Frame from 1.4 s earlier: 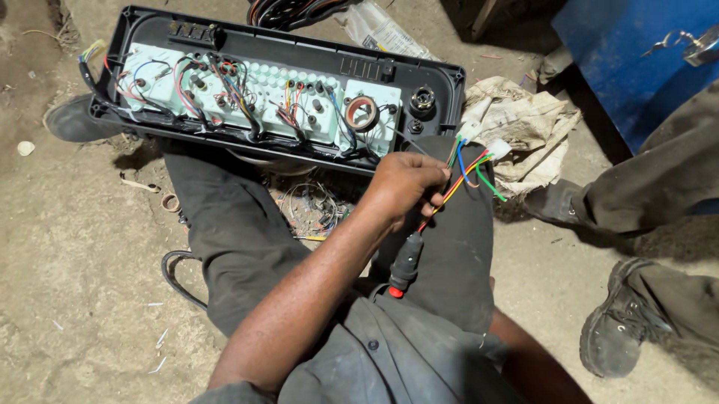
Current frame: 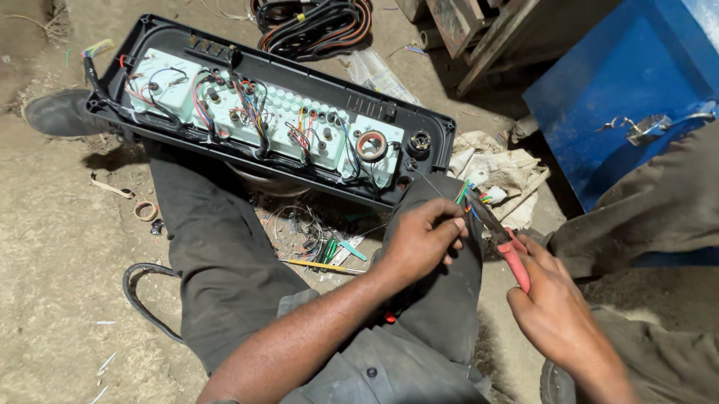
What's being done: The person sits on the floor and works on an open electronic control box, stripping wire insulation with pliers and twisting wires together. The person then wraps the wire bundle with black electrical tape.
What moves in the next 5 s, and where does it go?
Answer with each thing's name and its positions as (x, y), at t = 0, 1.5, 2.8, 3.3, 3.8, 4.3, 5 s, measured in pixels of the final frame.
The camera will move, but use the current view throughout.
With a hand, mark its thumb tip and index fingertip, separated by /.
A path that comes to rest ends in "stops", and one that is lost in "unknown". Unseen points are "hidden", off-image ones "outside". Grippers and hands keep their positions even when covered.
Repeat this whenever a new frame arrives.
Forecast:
red-handled pliers: (503, 242) (516, 263) (498, 263) (542, 264) (443, 167) (427, 173) (427, 173)
wire harness with red push button and white connectors: (440, 238) (441, 243) (453, 238) (440, 245) (420, 237) (409, 248) (408, 253)
left hand: (460, 223)/(464, 219) (462, 231)/(470, 226) (470, 242)/(466, 242) (432, 228)/(443, 234) (411, 215)/(421, 215) (401, 220)/(405, 217) (397, 245)/(395, 240)
right hand: (515, 289)/(509, 241) (508, 303)/(500, 265) (505, 294)/(499, 279) (523, 295)/(508, 280) (435, 187)/(442, 180) (434, 198)/(432, 194) (450, 240)/(459, 223)

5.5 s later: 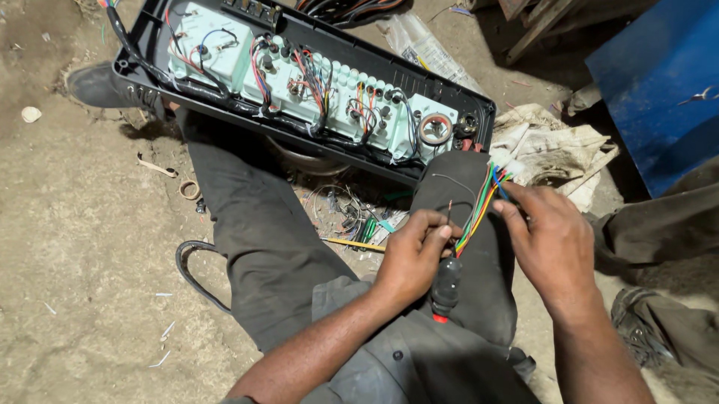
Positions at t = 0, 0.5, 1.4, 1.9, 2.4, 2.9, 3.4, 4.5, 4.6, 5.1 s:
wire harness with red push button and white connectors: (465, 236) (475, 235) (490, 225) (492, 227) (497, 226) (492, 222) (492, 230) (491, 223) stops
left hand: (446, 230)/(447, 226) (467, 235)/(465, 227) (495, 214)/(503, 203) (495, 215)/(510, 205) (500, 213)/(513, 204) (502, 211)/(515, 202) (499, 216)/(515, 205) (495, 215)/(513, 197) (495, 214)/(513, 198) (492, 210)/(507, 194)
right hand: (497, 207)/(508, 190) (510, 188)/(518, 179) (512, 219)/(507, 212) (518, 219)/(516, 211) (526, 212)/(520, 223) (513, 211)/(517, 199) (515, 212)/(511, 214) (518, 210)/(517, 209) (512, 210)/(508, 210) (512, 212)/(513, 209)

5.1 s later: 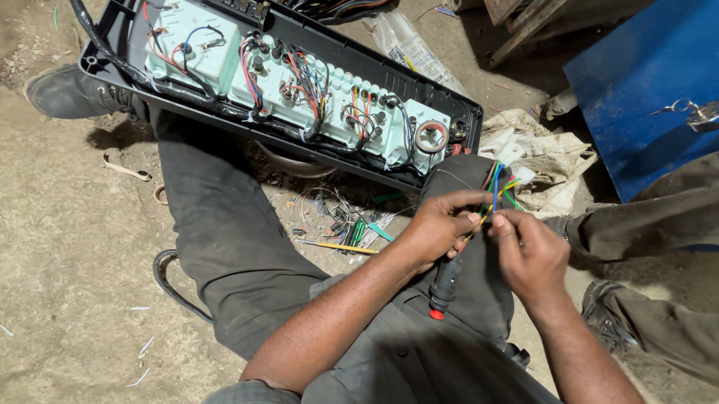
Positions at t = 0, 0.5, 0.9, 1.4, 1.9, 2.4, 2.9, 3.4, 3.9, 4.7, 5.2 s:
roll of black electrical tape: (431, 137) (431, 137) (431, 137) (431, 137) (431, 137) (428, 130) (528, 221) (488, 206) (460, 195) (448, 211) (453, 217)
wire harness with red push button and white connectors: (474, 229) (472, 229) (468, 232) (466, 228) (465, 232) (464, 226) (478, 201) (465, 221) (460, 227) (454, 230) (466, 231)
left hand: (478, 218)/(493, 201) (473, 221)/(488, 197) (472, 219)/(482, 195) (442, 193)/(435, 183) (426, 177)/(421, 158) (446, 144)/(421, 110) (527, 252)/(524, 173) outside/(700, 313) (480, 210)/(473, 176) (454, 219)/(453, 210) (449, 229)/(455, 219)
right hand: (498, 220)/(498, 217) (492, 219)/(493, 222) (497, 213)/(478, 213) (486, 217)/(473, 221) (485, 217)/(471, 212) (475, 223)/(463, 213) (483, 213)/(461, 196) (488, 211)/(465, 203) (481, 209)/(459, 202) (468, 212)/(459, 211) (475, 232)/(472, 221)

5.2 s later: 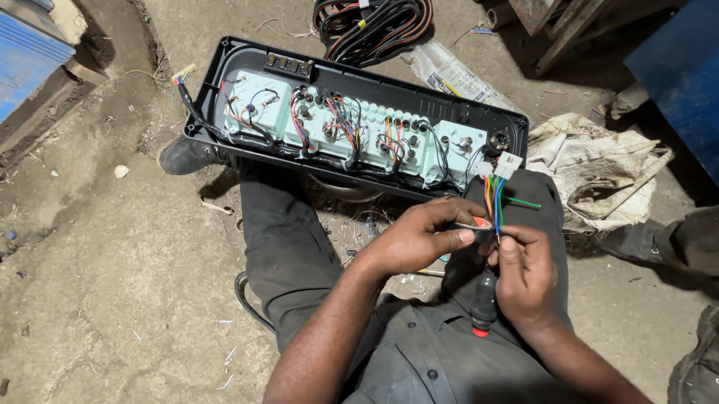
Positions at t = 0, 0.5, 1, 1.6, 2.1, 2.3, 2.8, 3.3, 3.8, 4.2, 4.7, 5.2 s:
roll of black electrical tape: (473, 228) (471, 225) (468, 223) (472, 223) (495, 227) (467, 216) (459, 242) (480, 221) (453, 245) (474, 229) (456, 265) (474, 263)
wire harness with red push button and white connectors: (492, 241) (485, 241) (488, 240) (484, 240) (477, 248) (462, 253) (468, 259) (457, 247) (460, 254) (451, 241) (461, 248) (454, 247)
left hand: (469, 239)/(476, 229) (469, 234)/(478, 223) (466, 234)/(472, 224) (468, 240)/(474, 226) (498, 247)/(482, 225) (482, 226)/(463, 216) (458, 260)/(456, 242) (476, 234)/(456, 213) (449, 225)/(469, 227) (465, 208)/(459, 222) (466, 226)/(470, 218) (467, 223)/(466, 229)
right hand: (505, 242)/(504, 232) (495, 240)/(495, 220) (496, 232)/(503, 228) (493, 237)/(484, 228) (478, 254)/(476, 240) (476, 255)/(477, 249) (484, 252)/(470, 254) (467, 254)/(467, 248) (477, 243)/(470, 246) (466, 249)/(463, 231) (482, 239)/(471, 242) (476, 249)/(482, 235)

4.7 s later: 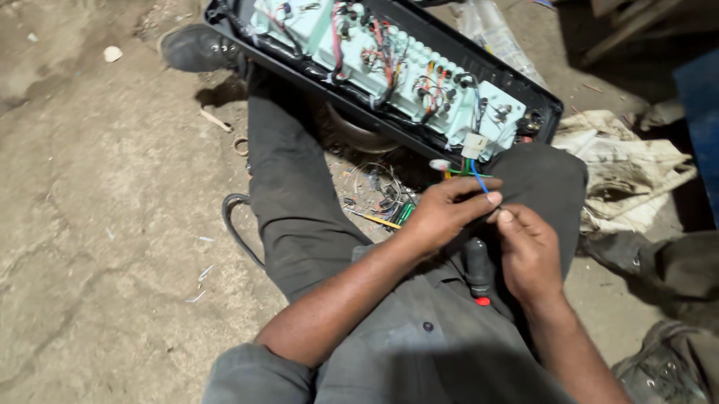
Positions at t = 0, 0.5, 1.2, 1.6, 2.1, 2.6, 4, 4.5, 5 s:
roll of black electrical tape: (470, 233) (492, 234) (514, 224) (526, 219) (477, 239) (504, 201) (487, 251) (504, 233) (455, 146)
wire harness with red push button and white connectors: (477, 219) (471, 216) (476, 218) (483, 222) (481, 223) (480, 215) (485, 224) (485, 237) (503, 226)
left hand: (492, 196)/(494, 191) (492, 194)/(487, 201) (502, 213)/(488, 211) (503, 211)/(501, 221) (499, 219)/(495, 218) (494, 211)/(497, 211) (492, 238)/(489, 226) (487, 226)/(500, 220) (428, 63)/(425, 61)
right hand: (501, 214)/(489, 215) (497, 221)/(507, 209) (491, 230)/(524, 184) (509, 212)/(508, 204) (490, 238)/(522, 191) (499, 216)/(524, 189) (503, 230)/(498, 224) (513, 230)/(508, 219) (536, 234)/(532, 222)

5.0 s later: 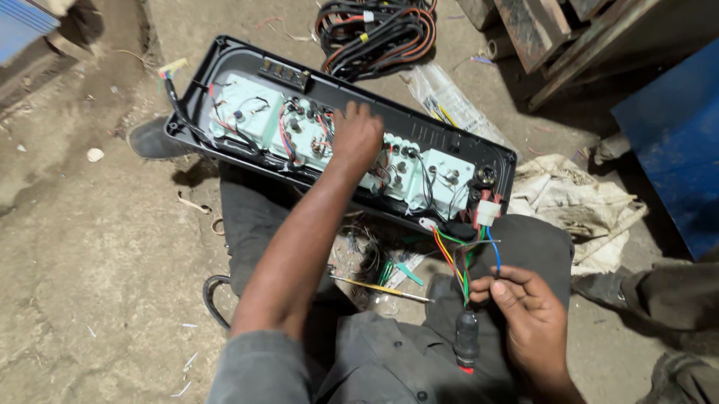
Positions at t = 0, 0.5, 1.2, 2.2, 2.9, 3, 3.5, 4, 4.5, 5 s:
red-handled pliers: (488, 196) (488, 196) (488, 196) (488, 196) (488, 196) (488, 196) (488, 196) (488, 196) (483, 203) (563, 271)
roll of black electrical tape: (411, 209) (370, 145) stops
wire harness with red push button and white connectors: (467, 281) (472, 286) (492, 292) (495, 284) (498, 277) (498, 279) (487, 276) (453, 271) (455, 267) (464, 270)
left hand: (376, 128)/(374, 125) (485, 324)/(489, 286) (481, 311)/(488, 291) (478, 319)/(485, 300) (514, 278)/(507, 272) (514, 276)/(504, 274) (514, 268)/(506, 259) (467, 279)/(478, 265) (474, 249)/(478, 239) (501, 244)/(500, 238)
right hand: (499, 288)/(494, 274) (494, 305)/(485, 292) (534, 278)/(549, 265) (482, 271)/(513, 267) (527, 279)/(518, 272) (524, 278)/(517, 272) (540, 287)/(532, 276) (483, 279)/(485, 274) (457, 220)/(476, 210) (531, 310)/(521, 280)

